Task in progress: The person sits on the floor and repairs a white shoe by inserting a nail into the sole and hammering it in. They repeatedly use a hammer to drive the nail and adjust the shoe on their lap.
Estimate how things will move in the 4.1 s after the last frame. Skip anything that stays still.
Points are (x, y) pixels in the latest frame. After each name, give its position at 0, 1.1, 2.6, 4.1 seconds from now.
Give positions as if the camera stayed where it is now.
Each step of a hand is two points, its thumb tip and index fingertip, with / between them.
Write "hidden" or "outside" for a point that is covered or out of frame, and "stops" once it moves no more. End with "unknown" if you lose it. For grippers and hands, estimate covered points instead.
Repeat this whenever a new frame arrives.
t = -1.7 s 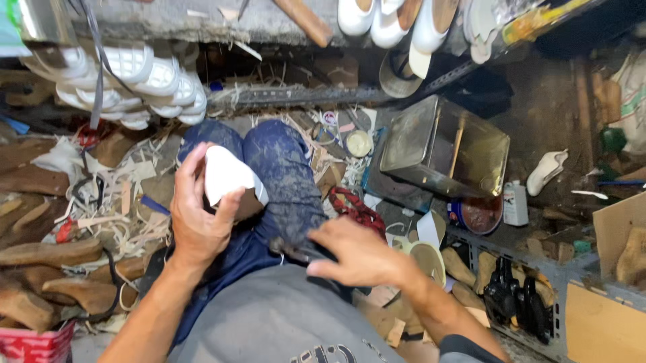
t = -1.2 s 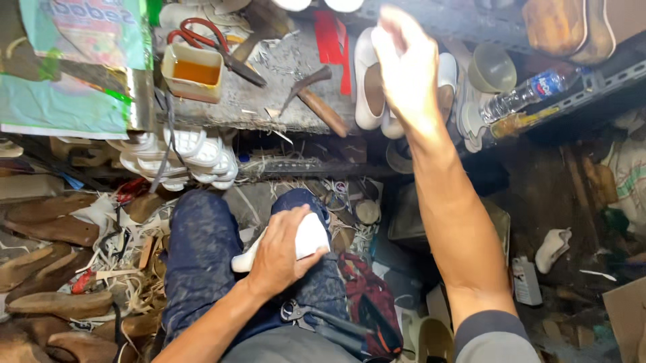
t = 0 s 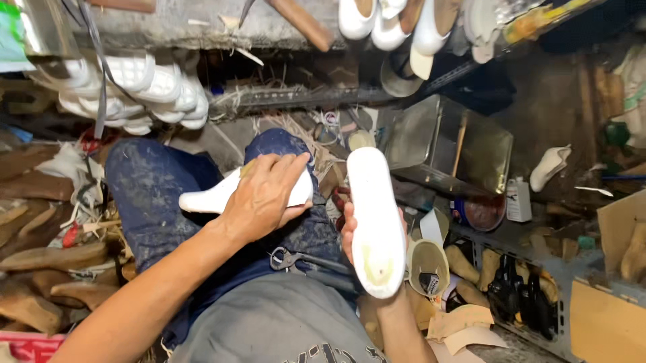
white shoe on wooden last with unfinished sole: (247, 192) (242, 188) (253, 217) (256, 206)
white shoe on wooden last with smooth white sole: (376, 222) (364, 244) (366, 154) hidden
metal pincers: (308, 265) (308, 265) (308, 265) (300, 210)
left hand: (306, 207)/(307, 156) (297, 224)/(300, 155) (256, 163)/(251, 146) (265, 179)/(244, 141)
right hand: (401, 210)/(354, 200) (373, 241)/(364, 234) (365, 141)/(365, 144) (305, 216)/(306, 179)

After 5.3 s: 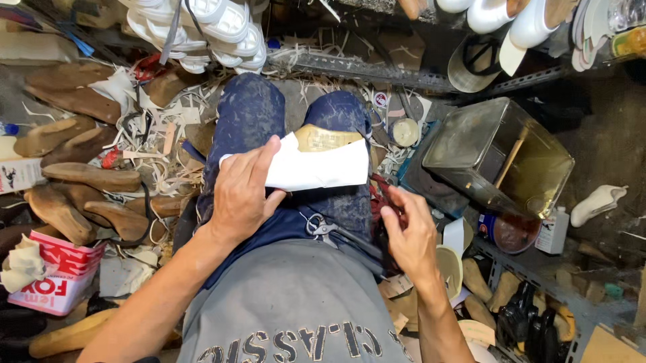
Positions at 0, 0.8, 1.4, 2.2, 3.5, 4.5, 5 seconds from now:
white shoe on wooden last with unfinished sole: (298, 163) (298, 166) (296, 166) (293, 159) (285, 132) (290, 126) (294, 122)
metal pincers: (343, 237) (343, 237) (343, 237) (343, 237) (328, 187) (325, 162) (326, 153)
left hand: (283, 185)/(275, 140) (307, 179)/(313, 153) (320, 179)/(308, 169) (325, 156)/(312, 156) (288, 145)/(293, 115) (288, 144)/(298, 115) (290, 141)/(296, 103)
right hand: (386, 208)/(391, 189) (324, 179)/(327, 151) (324, 180)/(330, 157) (330, 154)/(341, 150) (327, 197)/(319, 191) (327, 182)/(331, 196) (335, 179)/(335, 160)

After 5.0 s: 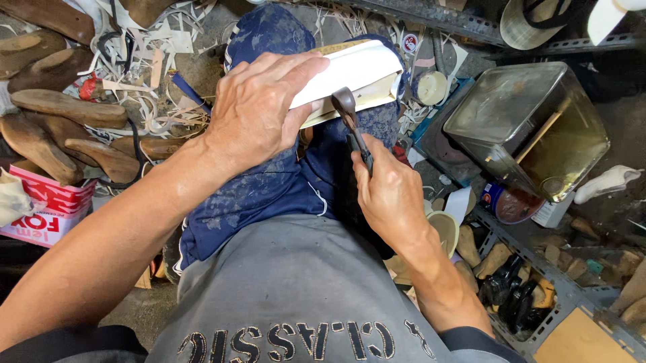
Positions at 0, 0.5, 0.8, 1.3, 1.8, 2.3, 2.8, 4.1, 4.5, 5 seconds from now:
white shoe on wooden last with unfinished sole: (318, 86) (321, 87) (323, 90) (326, 87) (323, 100) (327, 88) (343, 91) (338, 85) (326, 89) (323, 102)
metal pincers: (353, 129) (353, 128) (357, 140) (357, 130) (387, 132) (348, 117) (397, 126) (392, 131) (400, 97) (389, 125)
left hand: (310, 109)/(323, 60) (312, 109)/(326, 58) (305, 121)/(333, 76) (345, 105)/(336, 50) (339, 91)/(328, 71) (330, 101)/(346, 46) (335, 120)/(371, 63) (355, 78)/(353, 71) (364, 80)/(365, 56) (340, 115)/(377, 31)
right hand: (359, 160)/(362, 137) (360, 160)/(358, 135) (361, 170)/(360, 159) (360, 166)/(360, 154) (367, 163)/(392, 130) (363, 159)/(375, 123) (401, 158)/(414, 120) (382, 160)/(384, 141) (400, 136)/(430, 114) (379, 149)/(405, 119)

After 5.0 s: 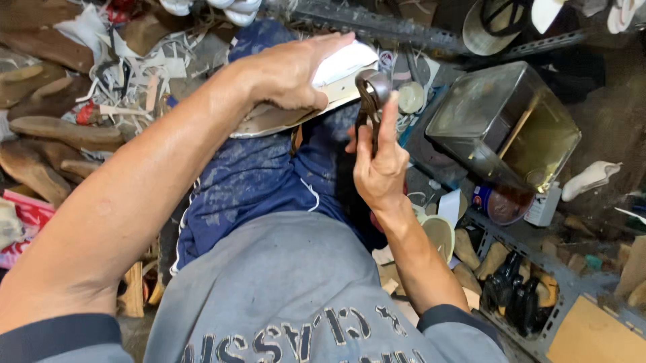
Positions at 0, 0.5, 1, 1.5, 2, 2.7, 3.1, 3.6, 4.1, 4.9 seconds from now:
white shoe on wooden last with unfinished sole: (308, 91) (315, 84) (313, 99) (310, 105) (298, 106) (300, 104) (299, 96) (302, 94) (303, 93) (298, 88)
metal pincers: (370, 111) (395, 126) (386, 172) (354, 204) stops
left hand: (324, 101)/(350, 25) (325, 87)/outside (298, 87)/(279, 8) (333, 142)/(307, 61) (323, 129)/(308, 70) (301, 122)/(290, 77) (297, 105)/(285, 67) (298, 103)/(291, 66) (299, 102)/(290, 65) (298, 97)/(286, 64)
right hand: (361, 128)/(380, 91) (383, 142)/(406, 104) (377, 175)/(376, 156) (377, 149)/(407, 103) (320, 118)/(353, 38) (345, 41)/outside outside outside outside outside

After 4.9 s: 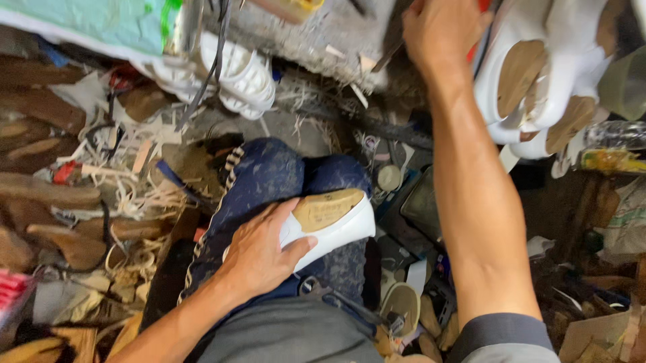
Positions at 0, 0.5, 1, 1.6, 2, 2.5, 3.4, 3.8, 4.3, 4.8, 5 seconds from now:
hammer with wooden handle: (402, 55) (402, 55) (402, 55) (402, 55) (402, 55) (402, 55) (392, 203) (387, 277) (362, 274) (355, 267) (352, 264)
small nail: hidden hidden hidden (314, 257) (315, 256) (316, 253) (306, 238) (309, 241) hidden hidden hidden
left hand: (309, 241)/(297, 200) (301, 245)/(296, 201) (301, 248)/(298, 206) (308, 257)/(308, 214) (308, 258)/(309, 216) (308, 257)/(309, 216) (300, 243)/(297, 205) (301, 244)/(297, 208) (299, 245)/(297, 208) (296, 244)/(299, 207) (291, 243)/(299, 207)

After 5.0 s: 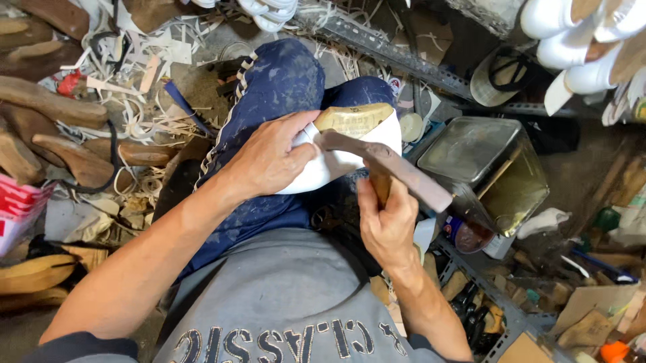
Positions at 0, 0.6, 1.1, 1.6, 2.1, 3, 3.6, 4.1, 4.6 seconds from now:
white shoe on wooden last with unfinished sole: (326, 148) (331, 152) (329, 148) (331, 133) (318, 145) (309, 156) (320, 146) stops
metal pincers: (352, 240) (352, 240) (352, 240) (352, 240) (367, 252) (330, 191) (336, 165) (334, 188) (386, 191)
hammer with wooden handle: (384, 169) (443, 192) (484, 126) (484, 90) (484, 50) hidden hidden hidden hidden
left hand: (314, 150)/(325, 116) (321, 192)/(328, 118) (319, 188)/(330, 123) (312, 138)/(319, 108) (296, 166)/(300, 128) (290, 170)/(302, 138) (292, 149)/(305, 118) (297, 160)/(308, 131) (299, 148)/(305, 118)
right hand: (372, 178)/(372, 175) (412, 195)/(410, 176) (457, 137)/(461, 129) unknown

